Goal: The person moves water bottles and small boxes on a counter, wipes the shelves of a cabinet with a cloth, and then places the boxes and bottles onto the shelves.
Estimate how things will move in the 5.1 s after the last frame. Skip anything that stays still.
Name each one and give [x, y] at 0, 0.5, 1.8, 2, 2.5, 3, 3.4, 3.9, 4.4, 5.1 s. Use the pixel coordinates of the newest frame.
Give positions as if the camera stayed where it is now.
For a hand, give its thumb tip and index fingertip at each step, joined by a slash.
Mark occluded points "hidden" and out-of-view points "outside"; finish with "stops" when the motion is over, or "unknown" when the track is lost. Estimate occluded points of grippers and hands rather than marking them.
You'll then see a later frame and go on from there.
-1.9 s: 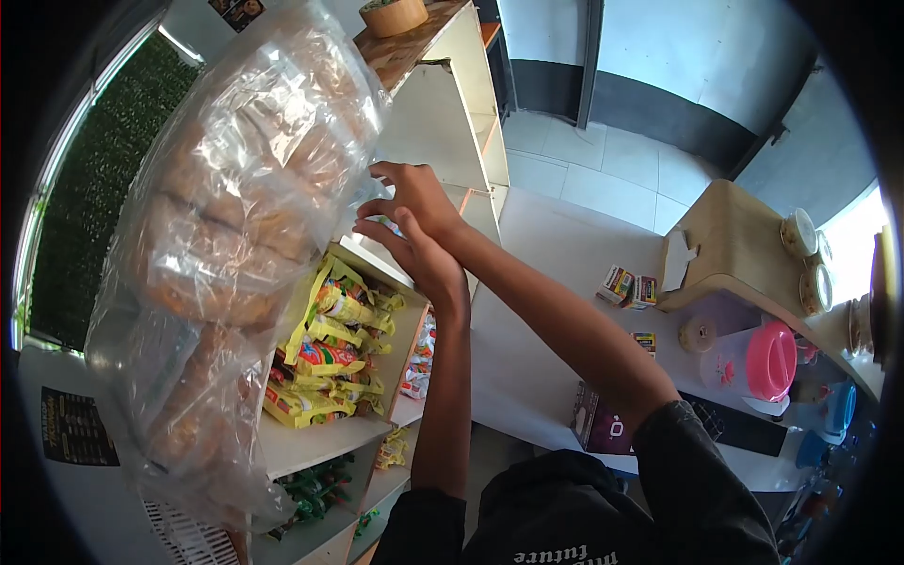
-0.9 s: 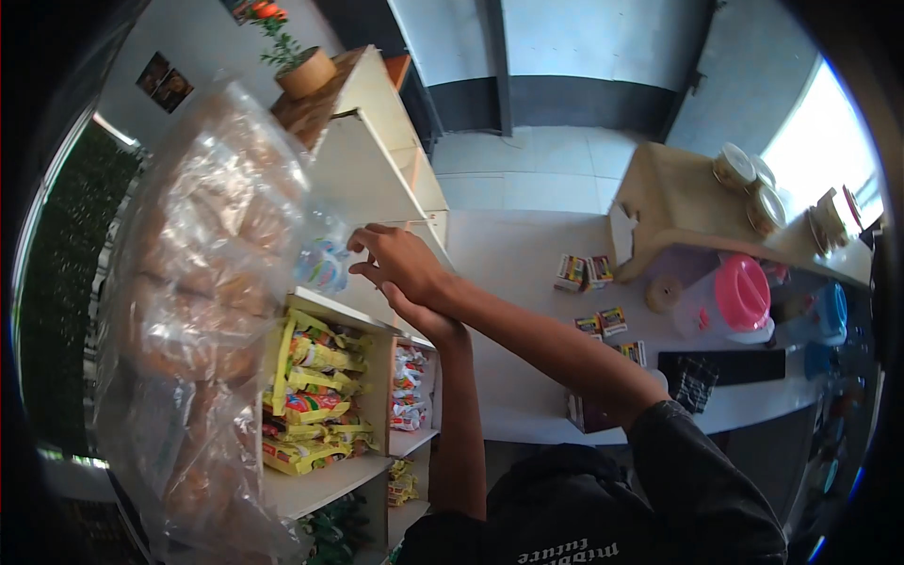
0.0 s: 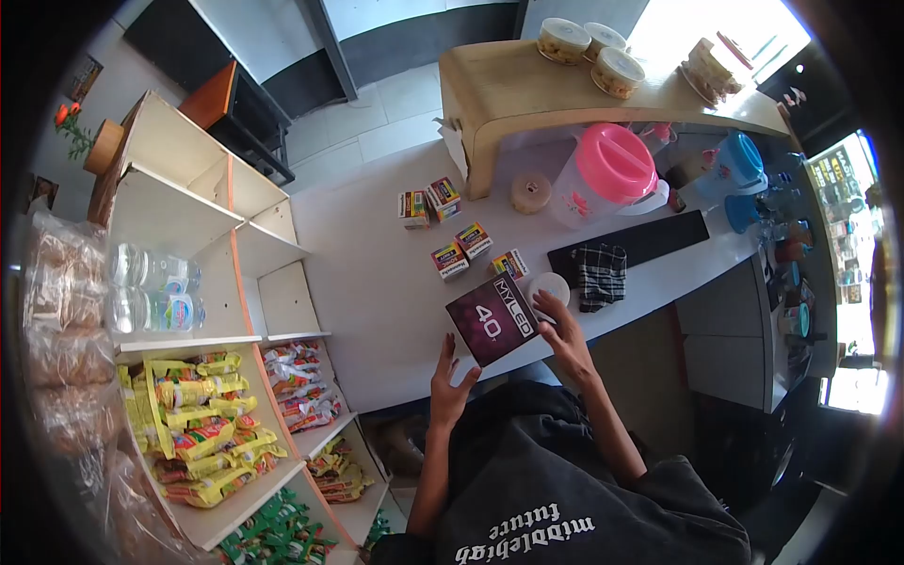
purple LED bulb box: [492, 319] [489, 321] [194, 134] [186, 151] [171, 164] [174, 173] stops
small colorful box: [449, 261] [449, 261] [449, 261] [449, 261] [449, 261] [449, 261] [449, 261] [449, 261] [429, 264] [285, 192]
small colorful box: [473, 242] [473, 242] [473, 242] [473, 242] [473, 242] [473, 242] [473, 242] [473, 242] [452, 240] [299, 171]
left hand: [481, 370]/[446, 335] [498, 358]/[458, 334] [242, 129]/[181, 164] [224, 142]/[173, 182] [208, 171]/[192, 188] [225, 182]/[222, 177] [380, 279]/[391, 265] [457, 275]/[435, 277] [444, 285]/[423, 278] [312, 205]/[284, 210]
right hand: [536, 325]/[541, 294] [520, 346]/[515, 296] [203, 109]/[221, 100] [190, 136]/[206, 115] [199, 178]/[197, 142] [215, 187]/[208, 173] [428, 209]/[421, 199] [494, 242]/[492, 235] [475, 251]/[469, 230] [299, 173]/[313, 165]

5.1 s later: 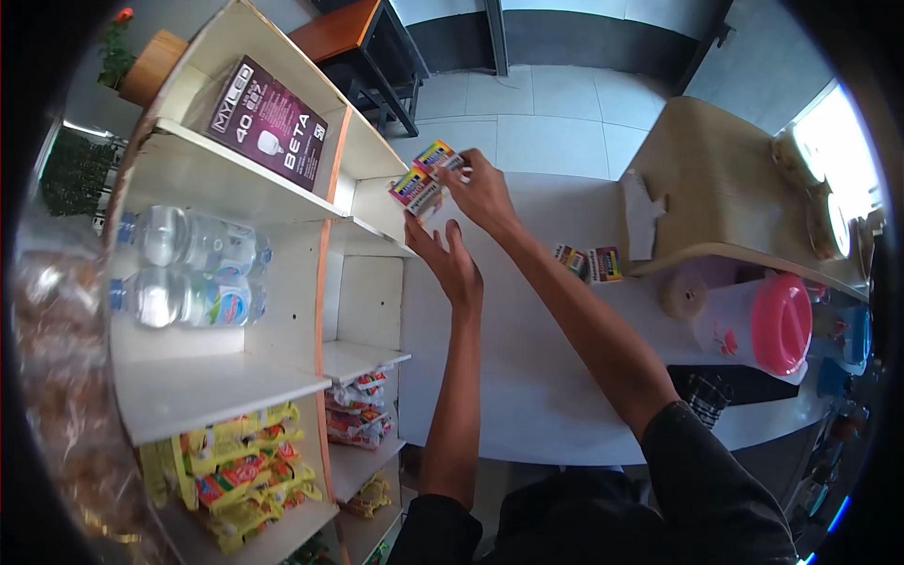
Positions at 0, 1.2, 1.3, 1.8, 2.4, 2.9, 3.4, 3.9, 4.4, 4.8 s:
small colorful box: [415, 192] [347, 223] [345, 223] [352, 217] stops
small colorful box: [439, 162] [345, 199] [344, 199] [352, 203] stops
small colorful box: [626, 378] [626, 378] [626, 378] [626, 378] [626, 378] [608, 375] [540, 311] [534, 305] [527, 306] [507, 301]
small colorful box: [571, 261] [571, 261] [571, 261] [571, 261] [571, 261] [571, 261] [571, 261] [566, 265] [548, 276] [534, 278]
left hand: [446, 223]/[406, 210] [367, 209]/[375, 198] [364, 207]/[374, 196] [388, 208]/[404, 194] [560, 408]/[569, 388] [611, 407]/[590, 377] [559, 337]/[526, 318] [545, 331]/[517, 317] [542, 330]/[508, 312] [513, 319]/[492, 302]
right hand: [440, 168]/[460, 160] [345, 202]/[354, 191] [340, 201]/[353, 190] [373, 201]/[390, 193] [623, 351]/[616, 335] [628, 399]/[631, 369] [558, 338]/[560, 301] [581, 283]/[589, 250] [561, 292]/[568, 259] [543, 281]/[552, 259]

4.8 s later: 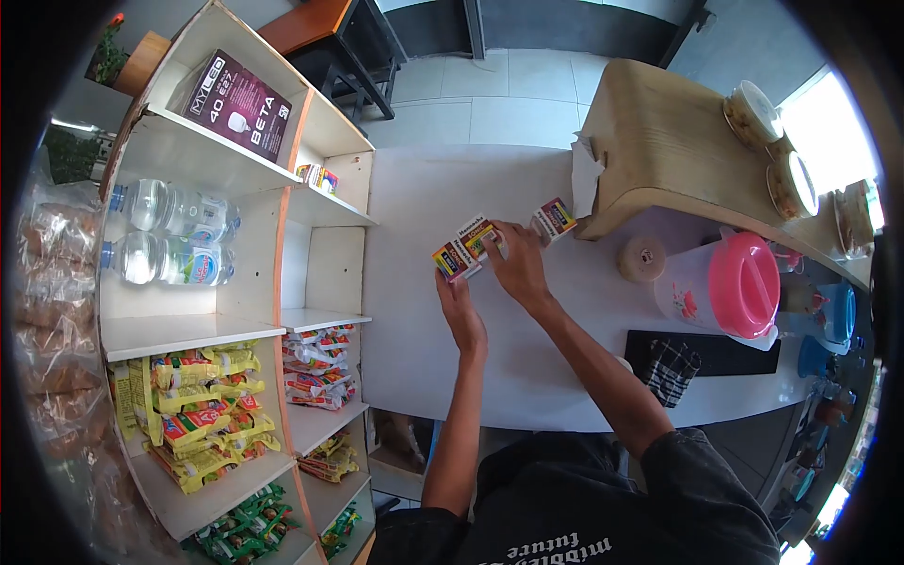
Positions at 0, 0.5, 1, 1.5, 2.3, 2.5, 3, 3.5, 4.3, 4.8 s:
small colorful box: [455, 260] [399, 190] [336, 187] [322, 192] [332, 192] stops
small colorful box: [479, 237] [421, 169] [341, 164] [323, 175] [337, 176] stops
small colorful box: [554, 219] [554, 219] [554, 219] [554, 219] [554, 219] [553, 220] [505, 203] [342, 157] [320, 164] [307, 169]
left hand: [458, 276]/[442, 263] [419, 222]/[397, 213] [357, 184]/[345, 190] [342, 182]/[353, 168] [526, 264]/[528, 249] [541, 257]/[538, 245] [515, 240]/[498, 225] [357, 184]/[357, 169] [342, 216]/[368, 192] [380, 291]/[407, 259]
right hand: [488, 240]/[498, 220] [430, 167]/[436, 157] [346, 160]/[352, 156] [334, 173]/[344, 159] [557, 240]/[571, 211] [552, 245]/[581, 214] [504, 229]/[525, 198] [344, 180]/[358, 150] [298, 194]/[295, 186] [344, 170]/[348, 156]

